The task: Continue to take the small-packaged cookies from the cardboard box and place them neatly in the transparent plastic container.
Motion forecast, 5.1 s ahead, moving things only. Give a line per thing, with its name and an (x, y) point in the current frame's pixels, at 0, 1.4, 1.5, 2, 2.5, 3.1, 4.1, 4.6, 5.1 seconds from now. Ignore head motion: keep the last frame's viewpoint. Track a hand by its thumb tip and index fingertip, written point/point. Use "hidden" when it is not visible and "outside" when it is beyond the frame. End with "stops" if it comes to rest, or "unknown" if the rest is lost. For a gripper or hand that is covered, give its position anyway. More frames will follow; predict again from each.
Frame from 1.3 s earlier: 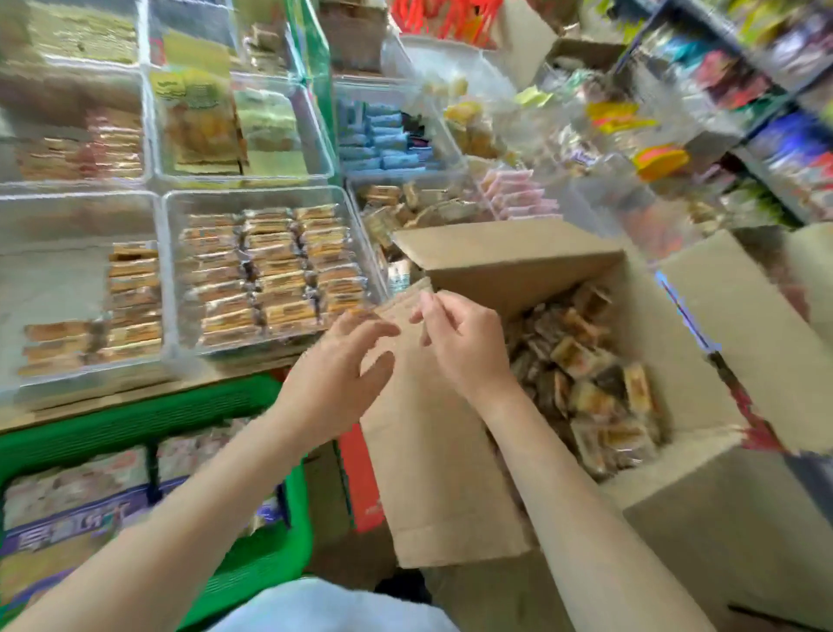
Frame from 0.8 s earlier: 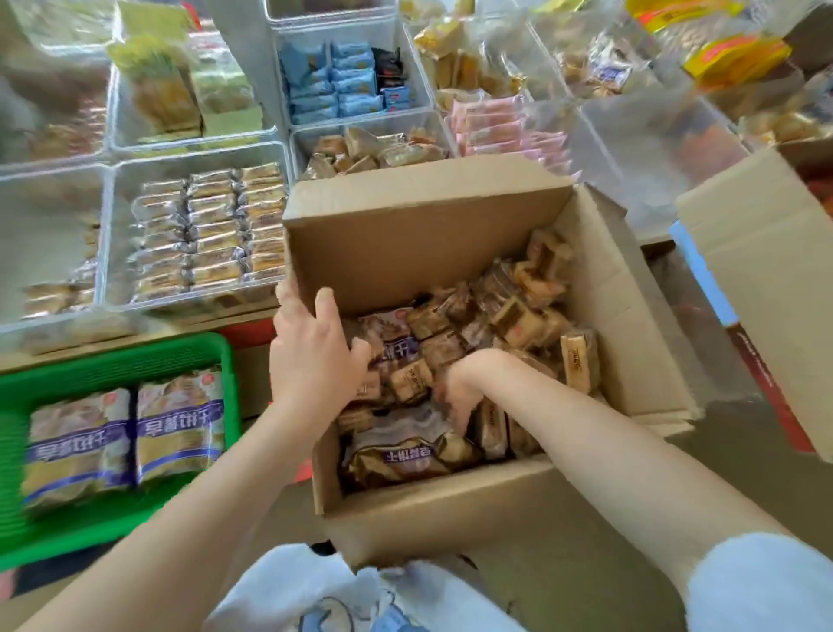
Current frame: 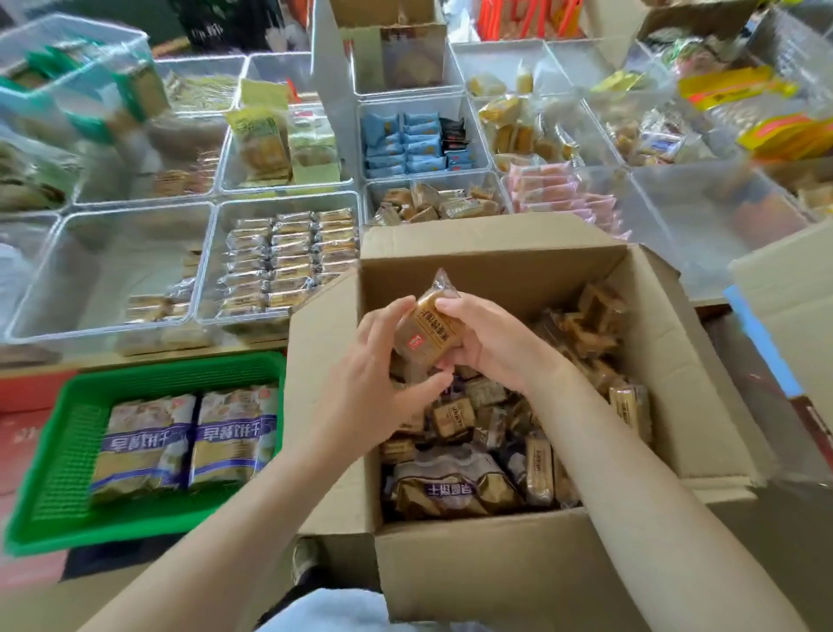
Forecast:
small wrapped brown cookie pack: (428, 326) (150, 290) stops
small wrapped brown cookie pack: hidden hidden hidden hidden hidden hidden (199, 290) (97, 256) (134, 276)
left hand: (446, 375)/(413, 301) (63, 318)/(53, 288) (64, 318)/(55, 290) (123, 331)/(129, 317) (401, 368)/(368, 312) (379, 366)/(365, 311) (210, 306)/(210, 275) (59, 324)/(70, 334) (62, 317)/(66, 329)
right hand: (434, 301)/(410, 312) (159, 301)/(151, 273) (163, 302)/(151, 272) (146, 294)/(128, 300) (446, 319)/(422, 325) (410, 424)/(412, 412) (225, 300)/(227, 273) (119, 267)/(125, 252) (159, 273)/(166, 269)

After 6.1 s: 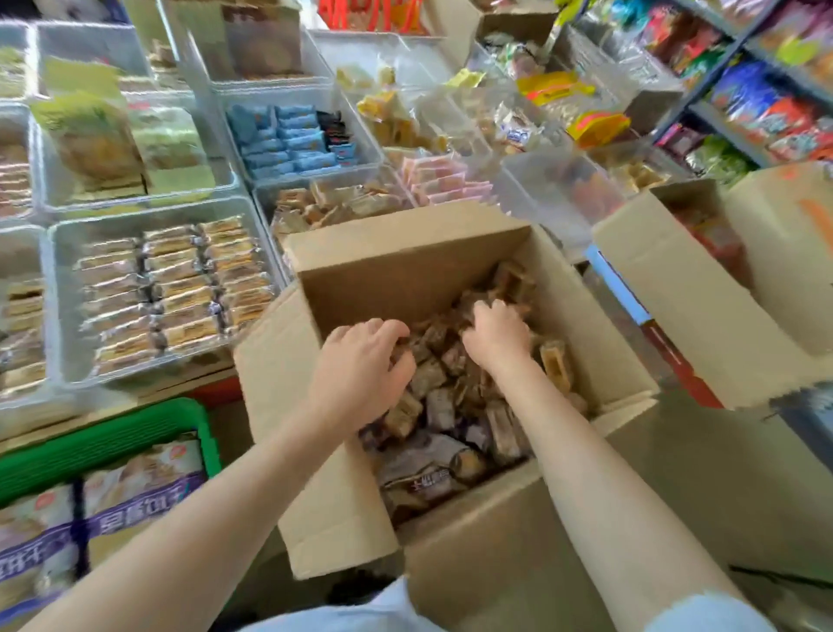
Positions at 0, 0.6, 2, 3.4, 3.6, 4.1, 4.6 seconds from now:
small wrapped brown cookie pack: hidden (397, 288) outside hidden hidden outside outside
small wrapped brown cookie pack: hidden hidden hidden hidden (513, 282) (391, 270) outside
left hand: (408, 343)/(406, 330) (374, 290)/(359, 273) outside (407, 336)/(411, 339) (399, 336)/(397, 342) (365, 263)/(377, 274) outside
right hand: (474, 325)/(477, 317) (394, 306)/(403, 258) outside (503, 320)/(516, 297) (508, 323)/(506, 293) (393, 288)/(393, 248) outside

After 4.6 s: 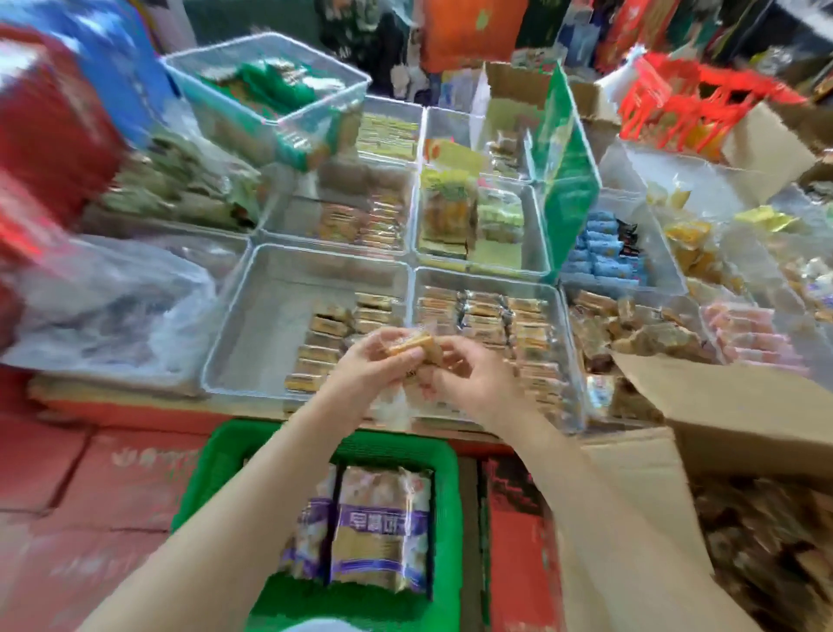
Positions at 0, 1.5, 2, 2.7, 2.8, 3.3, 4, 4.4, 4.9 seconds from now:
small wrapped brown cookie pack: (413, 349) (335, 300) stops
small wrapped brown cookie pack: hidden hidden hidden (762, 504) (717, 491) (350, 391) (284, 379) (309, 378) (309, 378)
left hand: (430, 354)/(419, 339) (415, 376)/(417, 378) (799, 566)/(790, 560) (794, 484)/(767, 456) (734, 462)/(720, 443) (334, 367)/(344, 362) (247, 419)/(209, 362) (251, 417)/(227, 367) (724, 543)/(732, 546)
right hand: (418, 367)/(419, 352) (455, 367)/(454, 389) outside (812, 577)/outside (783, 586)/(798, 509) (347, 380)/(352, 370) (256, 386)/(259, 383) (276, 368)/(280, 375) (791, 524)/(781, 537)

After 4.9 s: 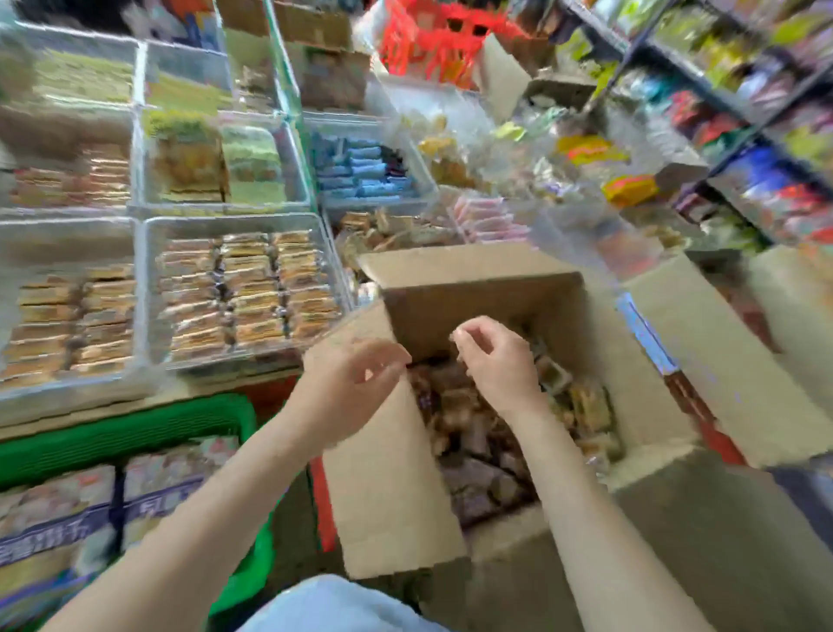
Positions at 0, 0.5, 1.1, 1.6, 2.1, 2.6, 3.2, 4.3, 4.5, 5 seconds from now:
small wrapped brown cookie pack: hidden hidden (534, 376) (111, 365) outside outside stops
small wrapped brown cookie pack: hidden hidden hidden hidden hidden hidden hidden (504, 425) (493, 378) (112, 343)
left hand: (397, 362)/(408, 363) (510, 429)/(518, 435) (528, 377)/(513, 368) (4, 405)/(0, 371) outside outside (3, 350)/(26, 322) (506, 411)/(480, 392) (504, 381)/(476, 366) (75, 328)/(84, 316)
right hand: (457, 334)/(454, 346) (562, 406)/(532, 383) (536, 385)/(524, 367) (120, 388)/(130, 352) outside outside (98, 348)/(96, 363) (501, 401)/(502, 398) (509, 350)/(479, 360) (125, 341)/(139, 331)

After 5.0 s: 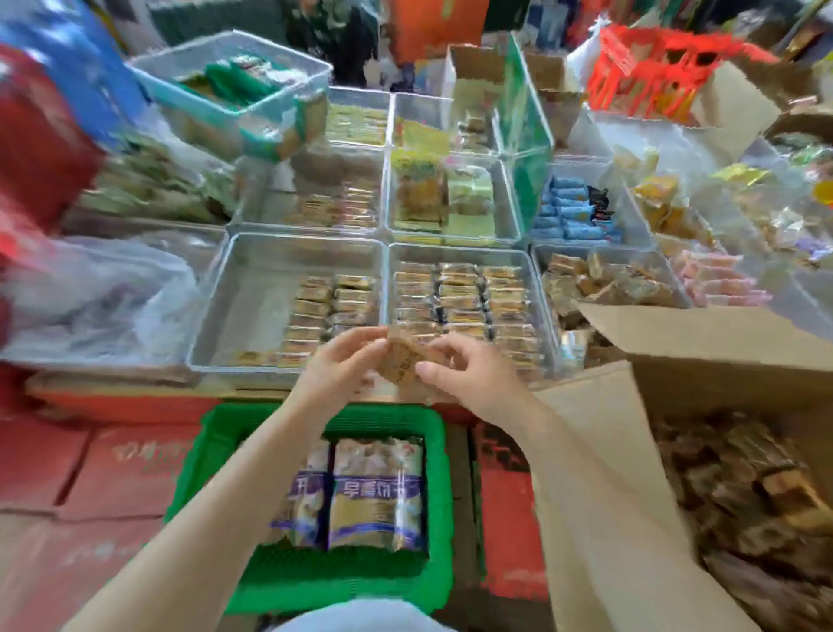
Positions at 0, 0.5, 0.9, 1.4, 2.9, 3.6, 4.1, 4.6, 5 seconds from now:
small wrapped brown cookie pack: (406, 361) (250, 320) (254, 341) stops
small wrapped brown cookie pack: hidden hidden hidden hidden (659, 445) (434, 362) (276, 314) (271, 333) (264, 335)
left hand: (386, 344)/(392, 335) (240, 363)/(196, 311) (238, 356)/(192, 313) (338, 410)/(333, 377) (677, 472)/(663, 402) (432, 381)/(416, 343) (214, 359)/(193, 321) (219, 364)/(199, 327) (219, 362)/(197, 326)
right hand: (418, 362)/(423, 354) (254, 328)/(260, 314) (261, 337)/(258, 335) (325, 338)/(324, 347) (699, 451)/(678, 398) (450, 375)/(446, 347) (270, 317)/(270, 305) (271, 325)/(271, 324) (256, 347)/(247, 324)

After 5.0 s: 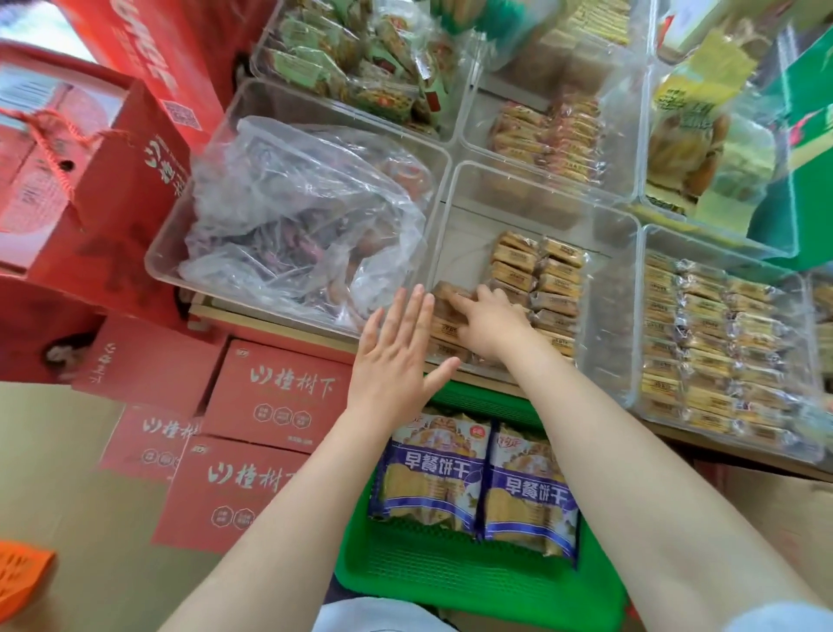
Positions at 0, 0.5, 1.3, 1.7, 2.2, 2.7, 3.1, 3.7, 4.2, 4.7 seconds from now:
small wrapped brown cookie pack: hidden hidden hidden outside outside outside (561, 362) (453, 269) (450, 277) (590, 359)
left hand: (451, 354)/(418, 295) (718, 493)/(712, 479) outside outside outside (692, 492)/(725, 509) (448, 348)/(415, 293) (449, 346)/(430, 289) (449, 347)/(430, 288) outside/(809, 437)
right hand: (463, 326)/(446, 288) (758, 489)/(729, 468) outside outside outside outside (536, 339)/(552, 331) (478, 282)/(472, 275) (450, 309)/(444, 265) outside/(801, 465)

